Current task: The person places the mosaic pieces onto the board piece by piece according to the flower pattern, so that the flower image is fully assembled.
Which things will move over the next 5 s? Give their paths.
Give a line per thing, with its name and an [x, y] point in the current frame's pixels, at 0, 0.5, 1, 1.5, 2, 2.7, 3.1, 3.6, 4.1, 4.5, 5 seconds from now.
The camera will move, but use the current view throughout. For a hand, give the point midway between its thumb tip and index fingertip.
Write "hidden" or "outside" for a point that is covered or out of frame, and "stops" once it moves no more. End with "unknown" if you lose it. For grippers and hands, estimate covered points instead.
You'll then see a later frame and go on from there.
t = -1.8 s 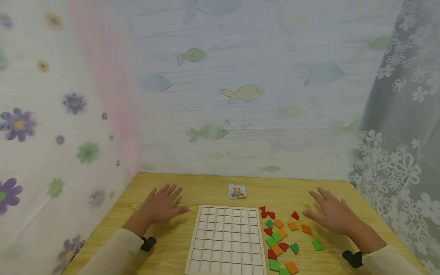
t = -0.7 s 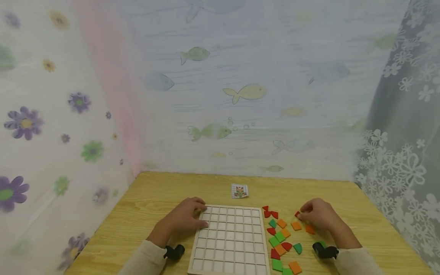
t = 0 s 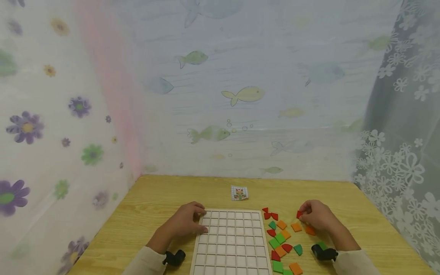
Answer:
red quarter-circle mosaic piece: [300, 214] [294, 210] [282, 204] [269, 207] [259, 210] [249, 217] [244, 219] [241, 222] stops
right hand: [297, 215] [292, 211] [280, 205] [269, 206] [258, 208] [248, 214] [242, 216] [239, 218] stops

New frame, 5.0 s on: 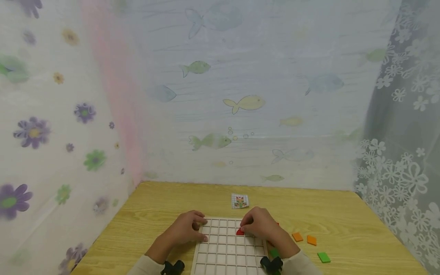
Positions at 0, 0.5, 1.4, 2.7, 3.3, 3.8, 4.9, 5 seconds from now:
red triangle mosaic piece: hidden hidden [266, 218] [267, 218] [260, 213] [257, 215] [241, 223] [241, 223]
right hand: [238, 228] [249, 218] [264, 217] [265, 218] [259, 212] [254, 212] [240, 219] [238, 220]

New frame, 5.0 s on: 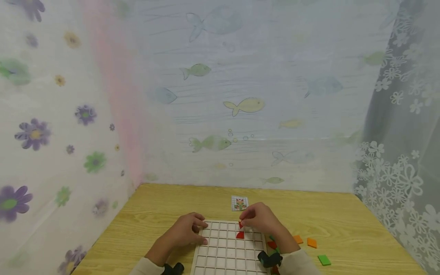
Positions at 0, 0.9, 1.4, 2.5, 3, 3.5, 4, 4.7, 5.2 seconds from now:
red triangle mosaic piece: [241, 225] [232, 232] stops
right hand: [238, 221] [230, 228] [230, 230] [228, 231] stops

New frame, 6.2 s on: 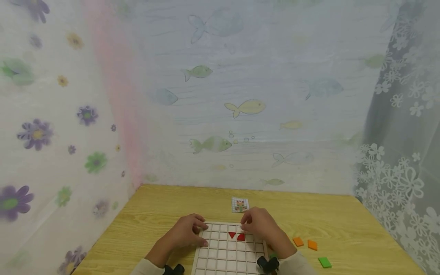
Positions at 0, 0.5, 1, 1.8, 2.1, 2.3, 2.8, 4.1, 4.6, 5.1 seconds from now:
red quarter-circle mosaic piece: [275, 227] [275, 227] [275, 227] [276, 226] [276, 223] [273, 218] [260, 204] [234, 222] [228, 230] [227, 235]
right hand: [239, 226] [260, 222] [270, 224] [274, 225] [274, 224] [271, 219] [255, 207] [233, 223] [227, 231] [226, 233]

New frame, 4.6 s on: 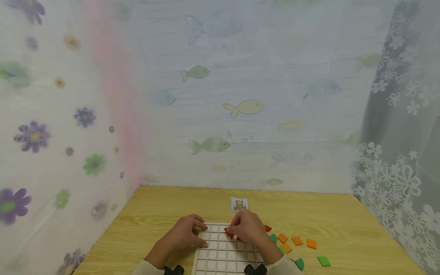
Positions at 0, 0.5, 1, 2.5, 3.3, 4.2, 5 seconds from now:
right hand: [226, 231] [225, 234] [224, 236] [222, 236] [241, 232] [273, 232] [281, 238]

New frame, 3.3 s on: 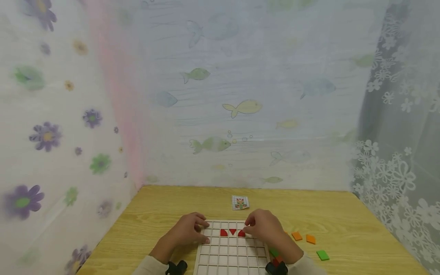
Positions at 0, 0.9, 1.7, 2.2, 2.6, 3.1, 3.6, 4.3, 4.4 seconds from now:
orange square mosaic piece: [282, 234] [282, 234] [283, 234] [277, 231] [267, 232] [257, 236] [250, 239] [245, 240] [245, 241]
right hand: [242, 229] [273, 229] [281, 234] [275, 232] [267, 235] [256, 237] [249, 240] [244, 241] [243, 242]

